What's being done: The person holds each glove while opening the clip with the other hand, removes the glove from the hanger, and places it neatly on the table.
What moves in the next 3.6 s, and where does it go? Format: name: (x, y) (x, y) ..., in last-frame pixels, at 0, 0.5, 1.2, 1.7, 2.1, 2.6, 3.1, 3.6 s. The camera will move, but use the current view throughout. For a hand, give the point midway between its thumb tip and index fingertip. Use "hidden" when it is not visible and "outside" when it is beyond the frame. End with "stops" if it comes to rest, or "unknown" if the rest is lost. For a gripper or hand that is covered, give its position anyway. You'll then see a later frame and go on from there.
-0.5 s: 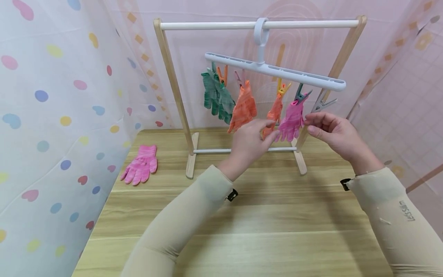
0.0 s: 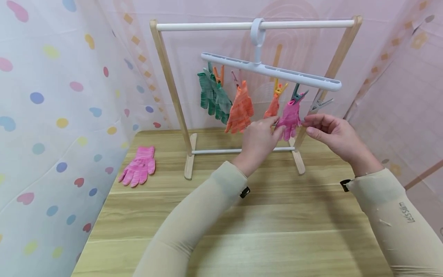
right hand: (293, 126) (292, 126) (308, 101) (303, 86) (297, 88) (296, 90) (290, 95) (286, 97)

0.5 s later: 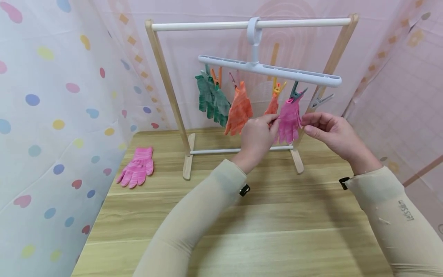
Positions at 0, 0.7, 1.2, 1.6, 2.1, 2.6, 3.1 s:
right hand: (292, 125) (307, 99) (301, 84) (295, 86) (295, 89) (289, 93) (285, 95)

